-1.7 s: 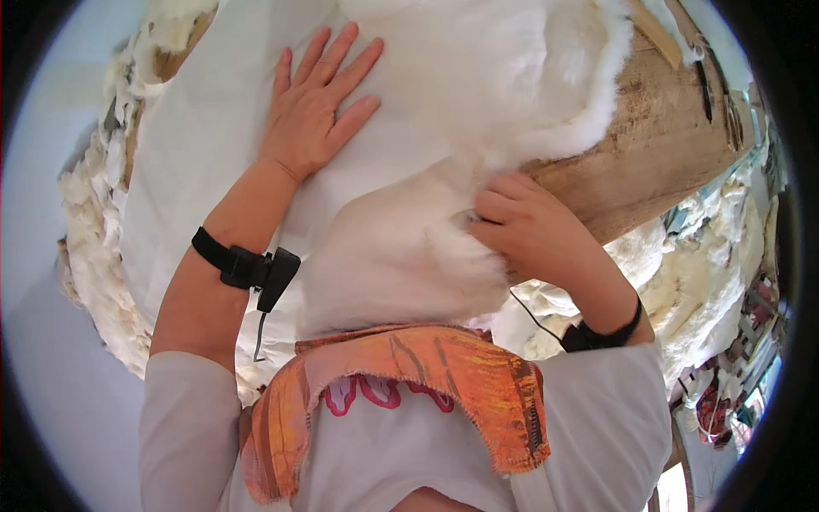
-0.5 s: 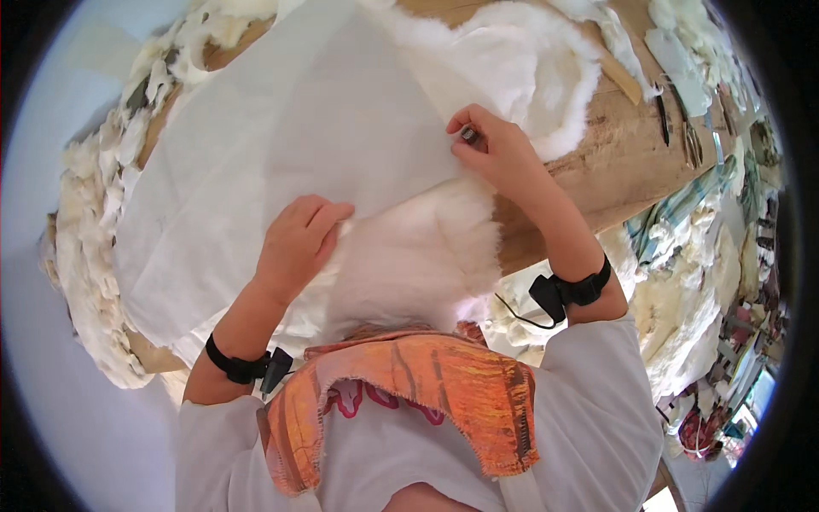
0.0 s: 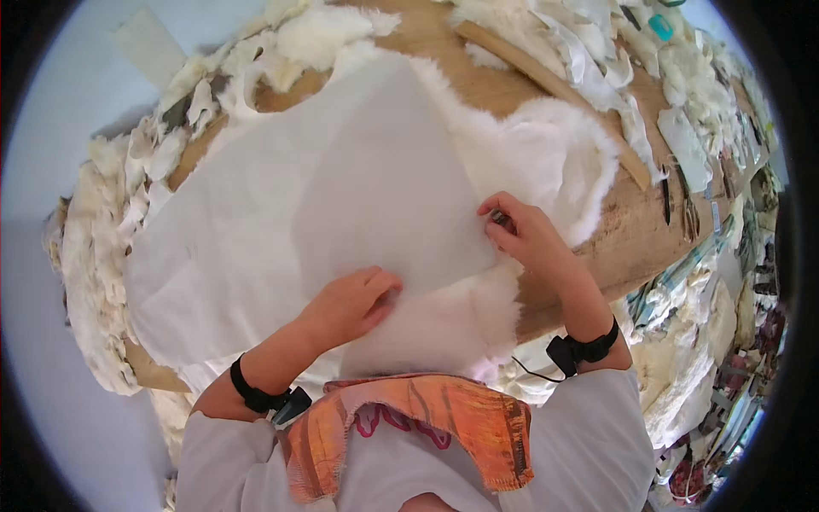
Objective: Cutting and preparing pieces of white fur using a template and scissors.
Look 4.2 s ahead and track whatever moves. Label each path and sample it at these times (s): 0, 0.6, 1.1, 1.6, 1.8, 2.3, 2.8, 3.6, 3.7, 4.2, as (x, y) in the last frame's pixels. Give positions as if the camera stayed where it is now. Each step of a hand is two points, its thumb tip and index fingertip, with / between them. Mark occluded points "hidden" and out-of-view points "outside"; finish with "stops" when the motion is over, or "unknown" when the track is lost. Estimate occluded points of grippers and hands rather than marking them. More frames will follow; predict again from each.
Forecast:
white paper template: (314, 211) (342, 226) (316, 235) (316, 235) (316, 235) (284, 228) (264, 231) (253, 250) (240, 270) (107, 285)
left hand: (387, 308)/(395, 291) (347, 121)/(346, 93) (363, 148)/(359, 106) (331, 162)/(321, 124) (233, 259)/(213, 237) (169, 339)/(161, 342) (152, 324)/(149, 322) (167, 296)/(164, 283) (168, 296)/(169, 284) (74, 340)/(67, 335)
right hand: (492, 228)/(487, 215) (436, 101)/(432, 87) (418, 83)/(419, 73) (442, 80)/(437, 61) (422, 175)/(404, 141) (446, 163)/(428, 133) (479, 146)/(478, 120) (231, 263)/(221, 247) (225, 261)/(211, 243) (457, 259)/(457, 230)

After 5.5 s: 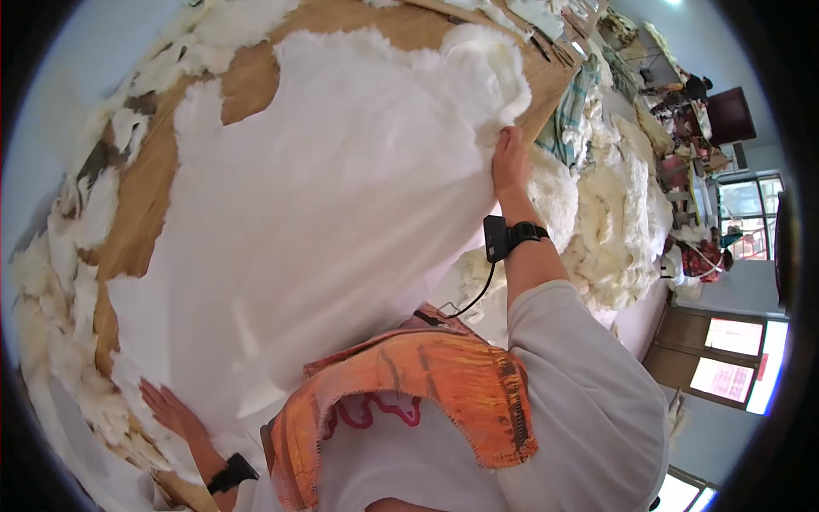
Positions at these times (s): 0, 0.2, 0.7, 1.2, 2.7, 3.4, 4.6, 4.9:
large white fur pelt: (326, 218) (326, 213) (326, 208) (319, 199) (289, 185) (326, 189) (294, 206) (294, 206)
left hand: (162, 388)/(141, 380) (161, 400)/(141, 390) (160, 391)/(141, 383) (163, 390)/(144, 382) (160, 374)/(139, 363) (162, 356)/(140, 343) (187, 358)/(160, 356) (181, 356)/(156, 353)
right hand: (504, 133)/(505, 132) (504, 127)/(506, 125) (486, 108)/(496, 115) (493, 74)/(505, 71) (315, 98)/(308, 76) (507, 127)/(509, 129) (353, 68)/(348, 45) (367, 42)/(362, 23)

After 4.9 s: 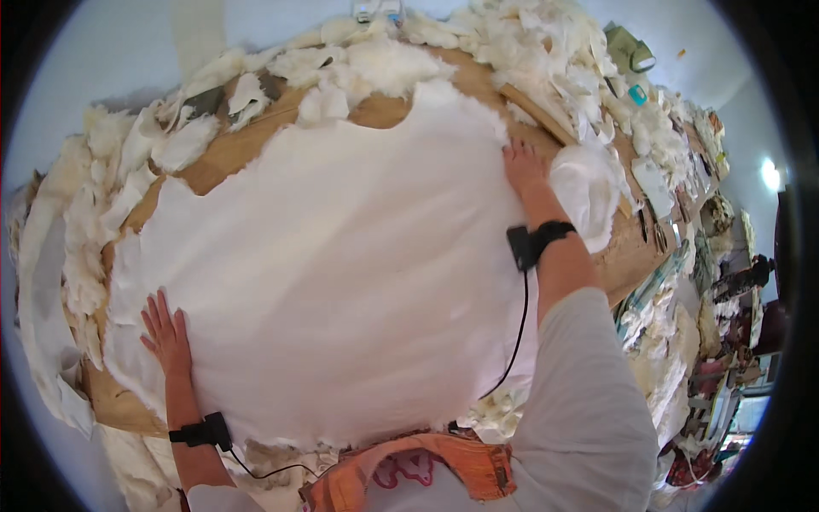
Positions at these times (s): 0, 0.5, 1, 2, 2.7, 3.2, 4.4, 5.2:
large white fur pelt: (346, 269) (346, 269) (334, 283) (485, 255) (494, 260) (492, 277) (444, 295) (286, 306)
left hand: (178, 313)/(159, 293) (172, 315)/(155, 294) (182, 319)/(162, 302) (425, 284)/(412, 245) (454, 288)/(441, 253) unknown
right hand: (489, 152)/(493, 131) (538, 216)/(545, 188) (502, 222)/(503, 195) (556, 330)/(540, 331) (590, 322)/(584, 325) (568, 312)/(565, 313) (540, 273)/(525, 272) (502, 272)/(485, 271)

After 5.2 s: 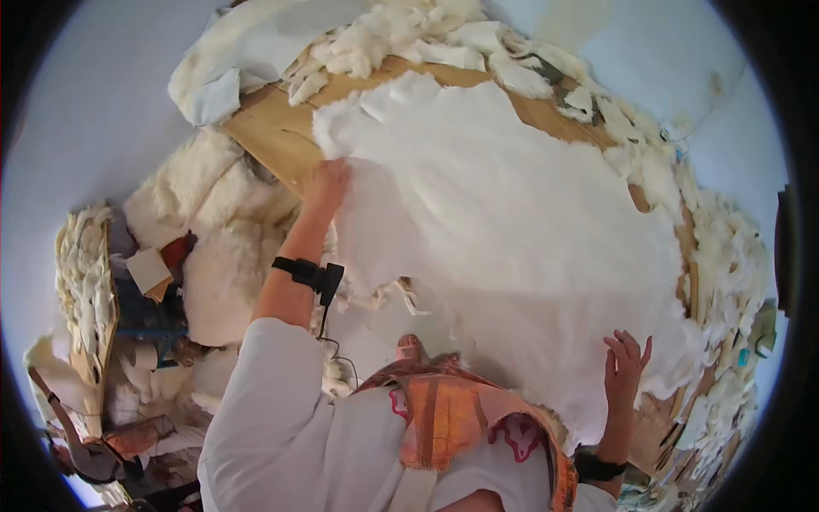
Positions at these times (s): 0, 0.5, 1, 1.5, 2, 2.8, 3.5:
large white fur pelt: (499, 230) (477, 210) (469, 202) (547, 271) (592, 290) (492, 252) (492, 252)
long wooden ruler: (694, 288) (694, 288) (694, 288) (694, 288) (694, 288) (686, 308) (640, 225)
metal half-moon knife: hidden hidden hidden hidden hidden (681, 360) (657, 288)
left hand: (349, 174)/(340, 159) (377, 127)/(367, 112) (352, 112)/(352, 113) (378, 176)/(390, 158) (447, 242)/(462, 215) (696, 420)/(725, 408) (391, 160)/(393, 140)
right hand: (615, 353)/(610, 341) (547, 253)/(557, 232) (536, 261)/(557, 238) (656, 375)/(662, 367) (691, 354)/(688, 349) (678, 359)/(686, 362) (648, 290)/(657, 265)

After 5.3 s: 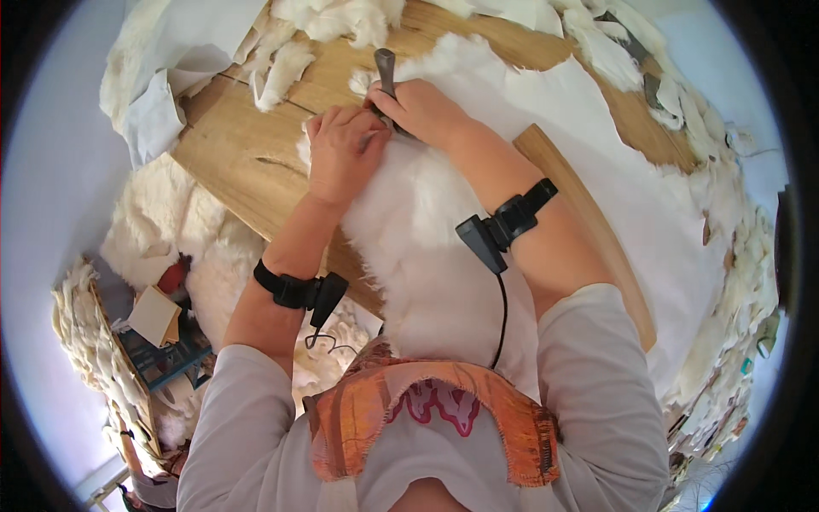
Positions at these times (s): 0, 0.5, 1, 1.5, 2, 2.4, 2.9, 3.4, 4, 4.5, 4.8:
large white fur pelt: (525, 192) (506, 215) (529, 223) (534, 234) (551, 246) (523, 236) (529, 236) (524, 240) (506, 242) (522, 221) (510, 222)
metal half-moon knife: (388, 90) (418, 118) (482, 140) (596, 224) (596, 224) (596, 224) (596, 224) (593, 214) (630, 236) (462, 206) (414, 187)
left hand: (382, 138)/(380, 132) (377, 151)/(374, 147) (366, 193)/(368, 187) (390, 166)/(404, 142) (401, 140)/(411, 161) (344, 83)/(360, 76) (409, 135)/(409, 117) (387, 135)/(402, 123) (396, 116)/(406, 102) (399, 115)/(411, 133) (399, 126)/(401, 127)
right hand: (376, 97)/(390, 112) (414, 129)/(423, 136) (467, 135)/(462, 154) (506, 208)/(514, 174) (457, 222)/(462, 190) (440, 198)/(458, 150) (421, 216)/(446, 177) (593, 195)/(606, 183) (656, 225)/(648, 206) (489, 202)/(466, 184) (423, 156)/(429, 164)

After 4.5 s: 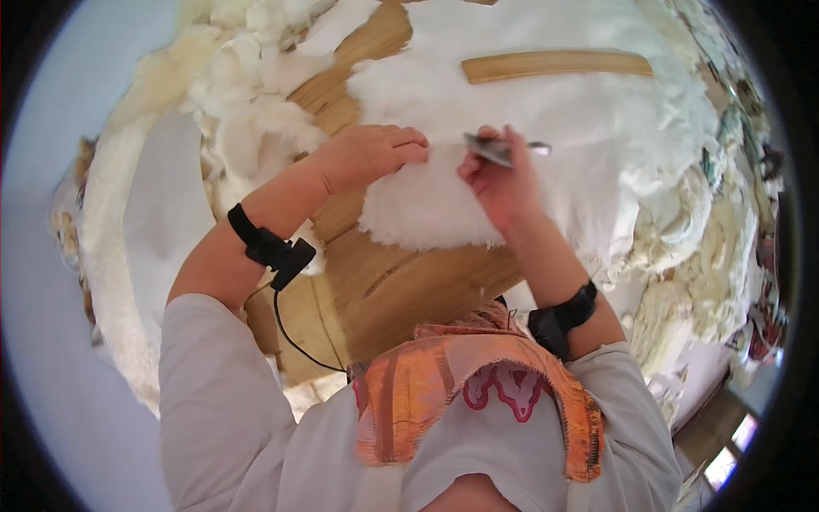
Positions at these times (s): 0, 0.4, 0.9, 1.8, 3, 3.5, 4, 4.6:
large white fur pelt: (525, 115) (521, 124) (521, 135) (525, 136) (513, 125) (507, 130) (507, 125) (514, 123)
metal half-moon knife: (502, 150) (468, 178) (460, 178) (423, 186) (457, 189) (432, 194) (449, 175) (483, 155)
left hand: (397, 160)/(419, 158) (405, 166)/(410, 163) (413, 161)/(413, 154) (413, 150)/(414, 146) (411, 163)/(411, 154) (408, 162)/(409, 154) (404, 159)/(403, 153) (348, 137)/(344, 129)
right hand: (509, 128)/(487, 137) (450, 156)/(453, 158) (428, 160)/(447, 164) (396, 177)/(412, 178) (435, 166)/(438, 172) (399, 190)/(428, 172) (422, 173)/(449, 156) (454, 148)/(479, 145)

